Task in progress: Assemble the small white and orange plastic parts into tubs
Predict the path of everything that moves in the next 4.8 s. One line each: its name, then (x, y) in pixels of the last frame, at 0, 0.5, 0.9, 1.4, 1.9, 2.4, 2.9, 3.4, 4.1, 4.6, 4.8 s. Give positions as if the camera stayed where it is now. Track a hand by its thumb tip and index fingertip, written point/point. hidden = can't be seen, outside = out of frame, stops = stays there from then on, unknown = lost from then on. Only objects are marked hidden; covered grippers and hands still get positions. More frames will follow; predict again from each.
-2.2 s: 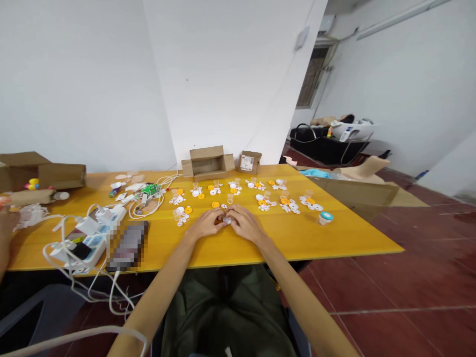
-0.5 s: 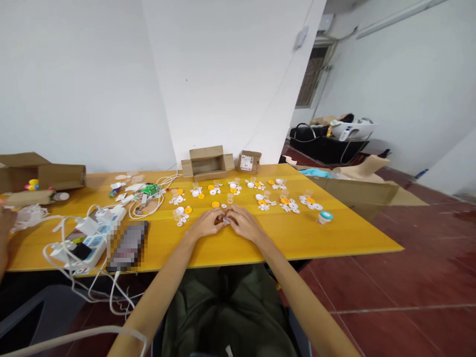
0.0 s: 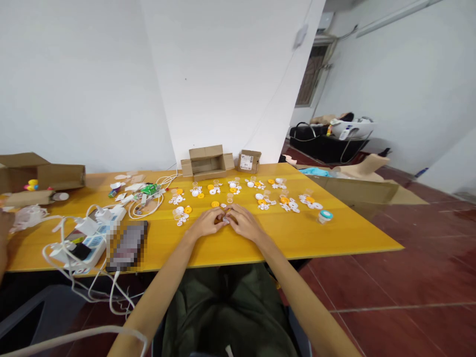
right hand: (227, 217)/(224, 222) (227, 217)/(224, 222) (229, 215)/(225, 220) (227, 217)/(225, 222) (227, 217)/(225, 222) (226, 217)/(225, 223) (226, 217)/(224, 222) (234, 208)/(229, 211) (234, 209)/(230, 212) stops

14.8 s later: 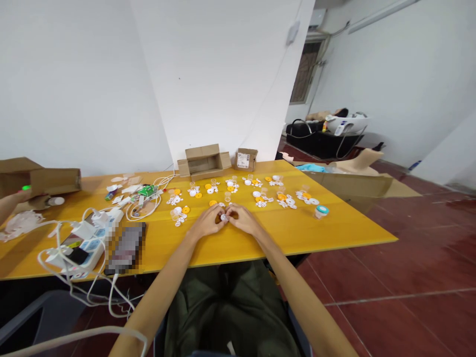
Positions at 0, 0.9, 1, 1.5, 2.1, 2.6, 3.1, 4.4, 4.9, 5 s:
left hand: (225, 220)/(225, 219) (225, 220)/(225, 219) (225, 220)/(224, 219) (225, 220)/(225, 219) (224, 219)/(225, 219) (223, 219)/(226, 217) (220, 216)/(224, 211) (207, 209)/(215, 201) (209, 208)/(212, 207) (209, 207)/(211, 208)
right hand: (225, 218)/(225, 220) (226, 217)/(225, 220) (226, 216)/(224, 220) (225, 216)/(225, 219) (228, 213)/(227, 215) (233, 208)/(232, 211) (235, 209)/(227, 205) (221, 218)/(219, 212) (222, 222)/(219, 216) (222, 222)/(220, 216)

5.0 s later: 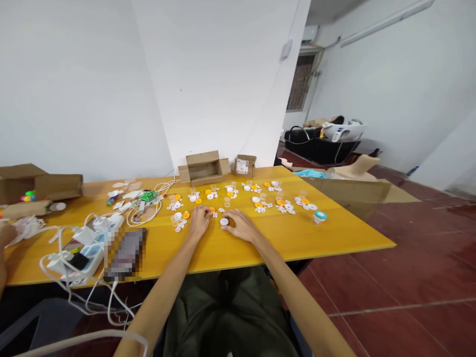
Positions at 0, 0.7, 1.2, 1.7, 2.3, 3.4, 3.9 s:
orange plastic disc: (212, 209) (213, 206) (219, 211) (220, 211) (221, 211) (223, 214) (224, 214)
left hand: (209, 213)/(211, 214) (211, 205)/(210, 211) (218, 208)/(217, 215) (220, 208)/(219, 215) (222, 210)/(223, 215) stops
right hand: (222, 227)/(220, 221) (223, 221)/(220, 213) (233, 221)/(221, 212) (234, 221)/(222, 211) (234, 220)/(220, 212) (224, 215)/(220, 215) (226, 213)/(224, 217)

